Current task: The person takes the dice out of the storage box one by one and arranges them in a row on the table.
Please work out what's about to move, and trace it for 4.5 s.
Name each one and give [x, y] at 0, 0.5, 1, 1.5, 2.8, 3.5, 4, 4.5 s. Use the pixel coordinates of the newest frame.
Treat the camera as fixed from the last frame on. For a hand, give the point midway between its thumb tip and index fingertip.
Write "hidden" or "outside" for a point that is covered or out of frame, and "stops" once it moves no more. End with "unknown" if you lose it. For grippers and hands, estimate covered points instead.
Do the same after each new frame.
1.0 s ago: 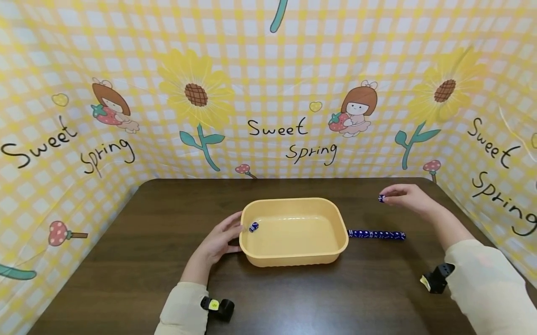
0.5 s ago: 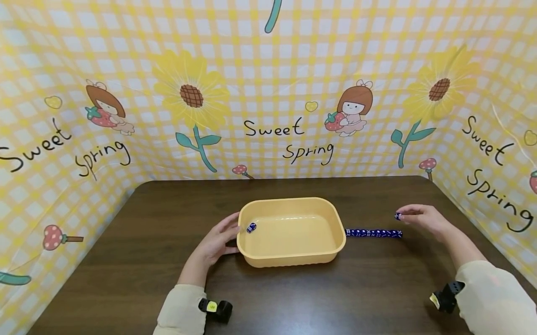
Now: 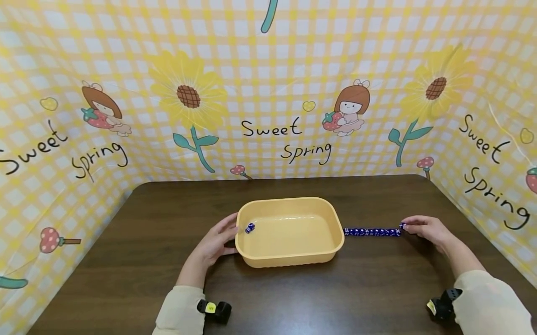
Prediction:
right hand: [390, 224] [390, 228] [389, 229] [393, 218] [338, 171] [292, 178] [269, 191] [255, 201]

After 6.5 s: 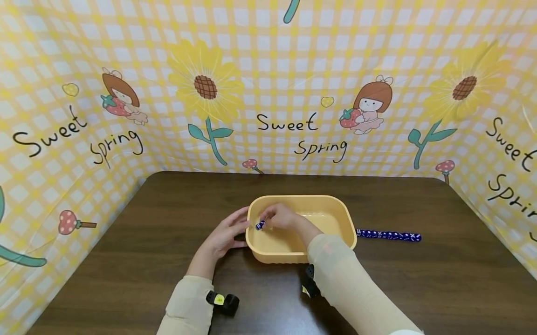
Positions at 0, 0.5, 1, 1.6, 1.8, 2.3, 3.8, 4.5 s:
blue die with white pips: [263, 222] [263, 223] [265, 216] [279, 202] [288, 197] [305, 186] [401, 198] [423, 224]
right hand: [255, 223] [255, 224] [256, 217] [269, 202] [278, 197] [295, 188] [391, 195] [411, 221]

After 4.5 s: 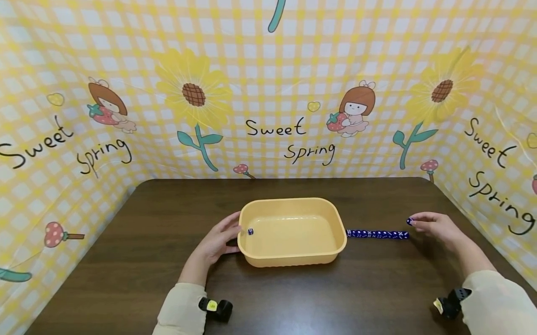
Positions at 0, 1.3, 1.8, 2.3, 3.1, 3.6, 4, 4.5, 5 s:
blue die with white pips: [409, 221] [411, 234] stops
right hand: [398, 220] [397, 232] [397, 230] [404, 220] [383, 188] [349, 178] [320, 177] [288, 184] [263, 199]

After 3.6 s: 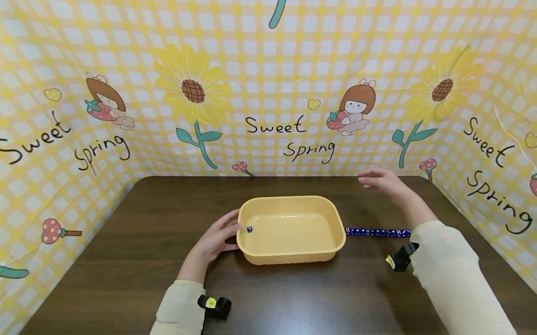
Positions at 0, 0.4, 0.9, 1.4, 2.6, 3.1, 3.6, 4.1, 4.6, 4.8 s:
blue die with white pips: [249, 229] [249, 229] [249, 229] [249, 229] [249, 229] [250, 228] [251, 228] [253, 223] [265, 212] [270, 209]
right hand: [348, 176] [320, 176] [287, 182] [262, 197] [240, 225] [241, 229] [241, 229] [243, 223] [255, 211] [260, 208]

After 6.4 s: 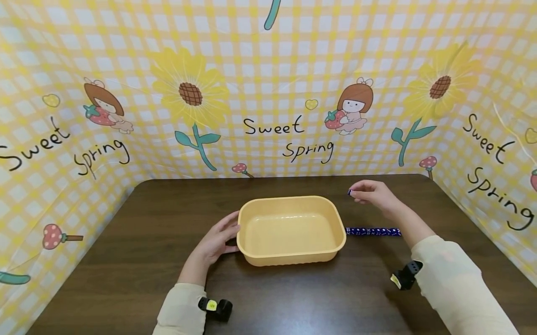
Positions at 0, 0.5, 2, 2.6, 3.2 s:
blue die with white pips: [350, 193] [385, 200] [416, 224] [416, 229] hidden
right hand: [340, 191] [374, 199] [405, 223] [402, 227] unknown

